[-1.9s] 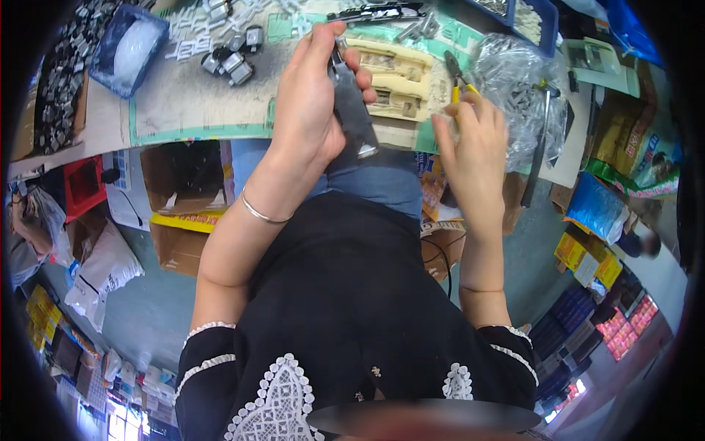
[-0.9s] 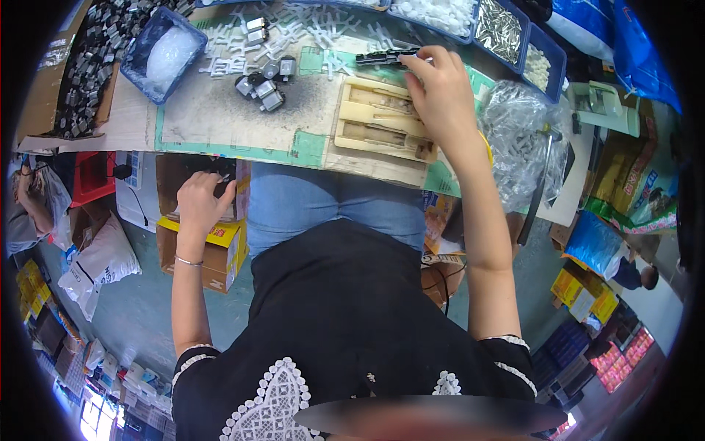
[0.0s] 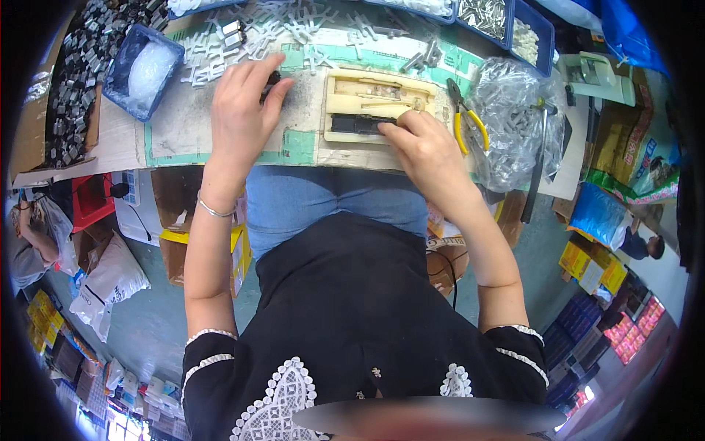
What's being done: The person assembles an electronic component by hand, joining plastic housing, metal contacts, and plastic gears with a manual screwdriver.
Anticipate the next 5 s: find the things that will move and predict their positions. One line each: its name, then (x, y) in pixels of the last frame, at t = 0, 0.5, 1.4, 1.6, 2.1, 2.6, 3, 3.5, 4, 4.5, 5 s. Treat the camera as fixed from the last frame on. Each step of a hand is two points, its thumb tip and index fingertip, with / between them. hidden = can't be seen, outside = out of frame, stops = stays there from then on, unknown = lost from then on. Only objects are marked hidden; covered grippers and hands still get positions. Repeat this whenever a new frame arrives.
small silver motor: (271, 80) (343, 122) stops
white plastic gear: hidden hidden hidden hidden outside (417, 81) (386, 150) (362, 127) stops
thin metal axle pin: hidden hidden hidden hidden (462, 36) (430, 83) hidden hidden hidden hidden hidden
left hand: (282, 84)/(278, 63) (342, 135)/(346, 123) (445, 3)/outside (440, 2)/(447, 2) outside (393, 71)/(397, 62) (374, 168)/(381, 165) (348, 150)/(359, 133) (361, 154)/(360, 141) (345, 150)/(360, 131) (342, 155)/(358, 136)
right hand: (392, 143)/(390, 132) (390, 147)/(390, 132) (477, 8)/(482, 10) (476, 5)/(479, 8) (474, 31)/(468, 24) (426, 95)/(449, 108) (394, 156)/(391, 147) (377, 133)/(378, 125) (469, 28)/(475, 29) (380, 137)/(387, 129) (372, 131)/(380, 128)

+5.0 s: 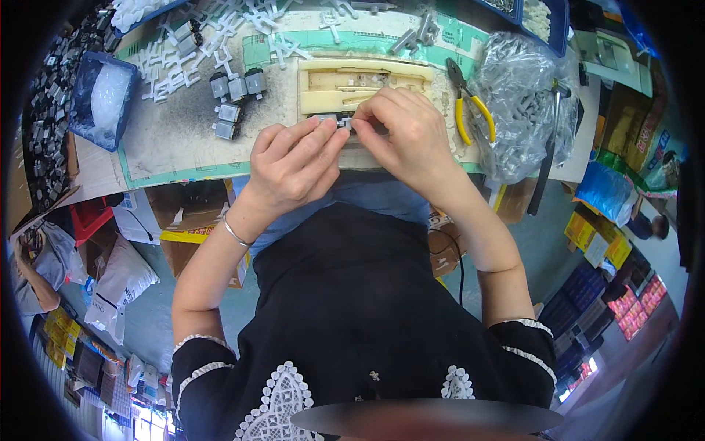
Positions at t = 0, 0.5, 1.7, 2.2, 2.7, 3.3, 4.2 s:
white plastic gear: hidden hidden (385, 38) (373, 82) (371, 151) (362, 122) (361, 121)
thin metal axle pin: hidden hidden (401, 31) (391, 94) (377, 152) hidden hidden
left hand: (328, 152)/(343, 131) (343, 140)/(343, 130) (365, 28)/(371, 28) (351, 82)/(355, 80) (353, 151)/(345, 135) (360, 167)/(362, 148) (354, 145)/(349, 134)
right hand: (360, 124)/(368, 120) (460, 24)/(464, 15) (403, 40)/(436, 46) (398, 107)/(428, 107) (383, 161)/(393, 151) (371, 133)/(372, 125) (443, 53)/(451, 28)

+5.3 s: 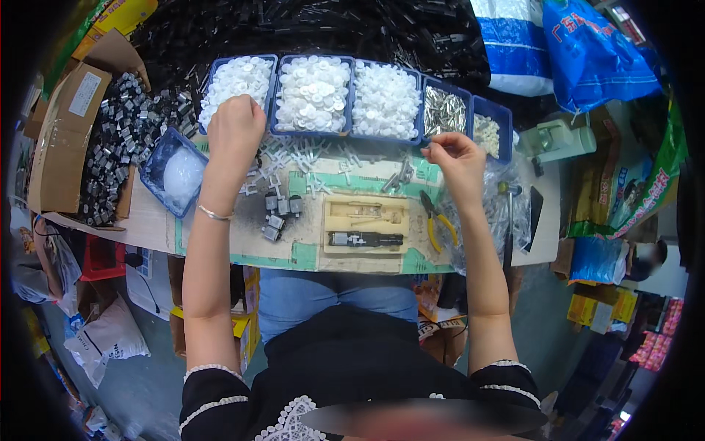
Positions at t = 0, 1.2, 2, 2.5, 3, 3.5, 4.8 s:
thin metal axle pin: (425, 146) (374, 240) hidden hidden hidden hidden hidden
grey plastic cylinder: hidden hidden hidden hidden (403, 157) (410, 169) (371, 194)
left hand: (254, 107)/(250, 110) (365, 249)/(364, 211) (352, 258)/(356, 241) (362, 267)/(368, 246) (306, 189)/(313, 176) (295, 185)/(291, 182) (173, 181)/(178, 169)
right hand: (432, 143)/(430, 140) (383, 247)/(380, 234) (377, 241)/(378, 238) (378, 244)/(372, 232) (416, 176)/(406, 160) (412, 175)/(415, 167) (368, 205)/(370, 182)

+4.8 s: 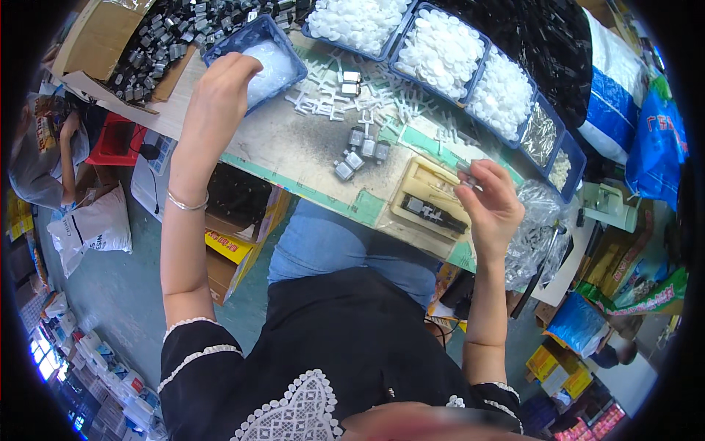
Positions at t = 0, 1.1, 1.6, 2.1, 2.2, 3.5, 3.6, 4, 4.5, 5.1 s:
small mallet with yellow tip: (553, 246) (553, 246) (553, 246) (553, 246) (553, 246) (553, 246) (553, 246) (554, 241) (556, 236) (557, 231)
white plastic plunger: (259, 74) (427, 177) (435, 210) (432, 215) (433, 214) hidden hidden hidden hidden hidden
grey plastic cylinder: (467, 179) (459, 191) (453, 220) (444, 224) (444, 222) hidden hidden hidden hidden hidden
black plastic housing cover: hidden hidden hidden hidden hidden hidden hidden (465, 31) (437, 190) (441, 219)
left hand: (246, 75)/(258, 64) (404, 176)/(414, 163) (408, 205)/(421, 186) (409, 228)/(427, 218) (410, 227)/(427, 216) outside outside outside/(421, 3) (399, 200)/(417, 183) (423, 225)/(436, 213)
right hand: (459, 187)/(472, 167) (457, 218)/(474, 189) (451, 244)/(465, 227) (443, 242)/(453, 228) (445, 241)/(453, 227) (469, 207)/(472, 202) (466, 196)/(467, 190) (478, 89)/(508, 49) (462, 221)/(477, 195) (552, 223)/(562, 225)

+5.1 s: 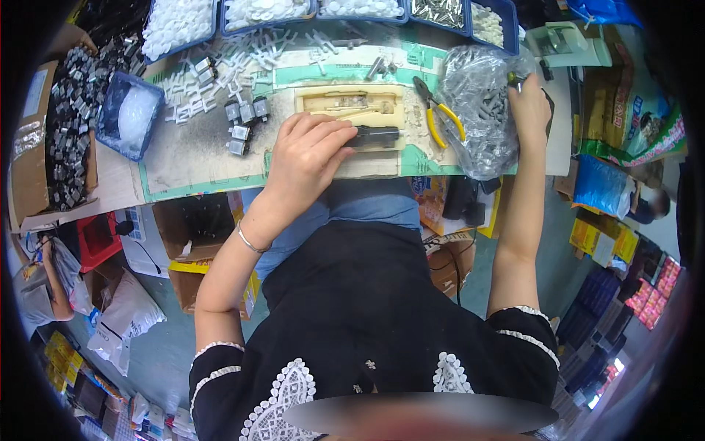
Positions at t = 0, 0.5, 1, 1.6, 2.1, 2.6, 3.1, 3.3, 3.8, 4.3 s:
black plastic housing half: (363, 143) (363, 143) (363, 143) (363, 143) (363, 143) (363, 143) (363, 143) (367, 138) (318, 133) (323, 132)
yellow-handled cutting pliers: (433, 108) (433, 108) (433, 108) (433, 108) (433, 108) (433, 108) (433, 108) (433, 108) (432, 99) (371, 143)
small mallet with yellow tip: (521, 90) (516, 129) (442, 121) (429, 137) (358, 117) (319, 128) (524, 86) (519, 91) (523, 98) (523, 98)
black plastic housing cover: (363, 136) (368, 133) (365, 132) (367, 134) (345, 132) (332, 133) (355, 133) (367, 133) (319, 126) (323, 126)
left hand: (347, 151)/(351, 133) (348, 150)/(355, 131) (347, 146)/(349, 130) (350, 148)/(350, 130) (354, 187)/(350, 190) (357, 192)/(362, 175) (352, 174)/(355, 160) (353, 147)/(359, 119) (315, 104)/(335, 99) (332, 138)/(326, 111)
right hand: (515, 87)/(528, 85) (493, 132)/(501, 107) (433, 133)/(434, 102) (425, 147)/(422, 131) (362, 133)/(359, 107) (329, 141)/(321, 114) (518, 82)/(534, 80) (503, 95)/(515, 89) (443, 118)/(453, 130) (369, 183)/(389, 179)

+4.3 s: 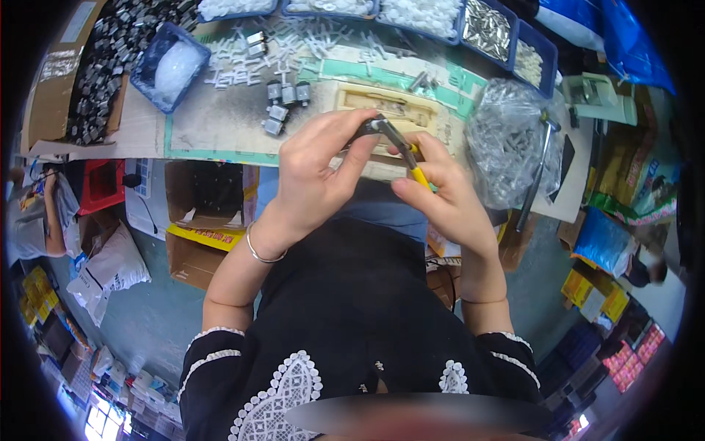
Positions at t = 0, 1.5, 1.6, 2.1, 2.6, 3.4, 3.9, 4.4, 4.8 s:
yellow-handled cutting pliers: (405, 152) (466, 126) stops
black plastic housing half: hidden hidden outside outside outside (383, 137) stops
black plastic housing half: hidden hidden hidden outside outside (348, 68) stops
small silver motor: hidden hidden hidden hidden hidden (304, 96) (309, 99) (348, 137) (355, 137)
left hand: (371, 139)/(372, 112) (247, 191)/(240, 179) (248, 200)/(243, 191) (338, 112)/(342, 92) outside (304, 104)/(301, 88) (310, 110)/(317, 83) (356, 152)/(360, 138) (349, 148)/(355, 135)
right hand: (395, 188)/(413, 189) outside outside outside (450, 13)/outside (376, 157)/(374, 136) (398, 157)/(402, 151) stops

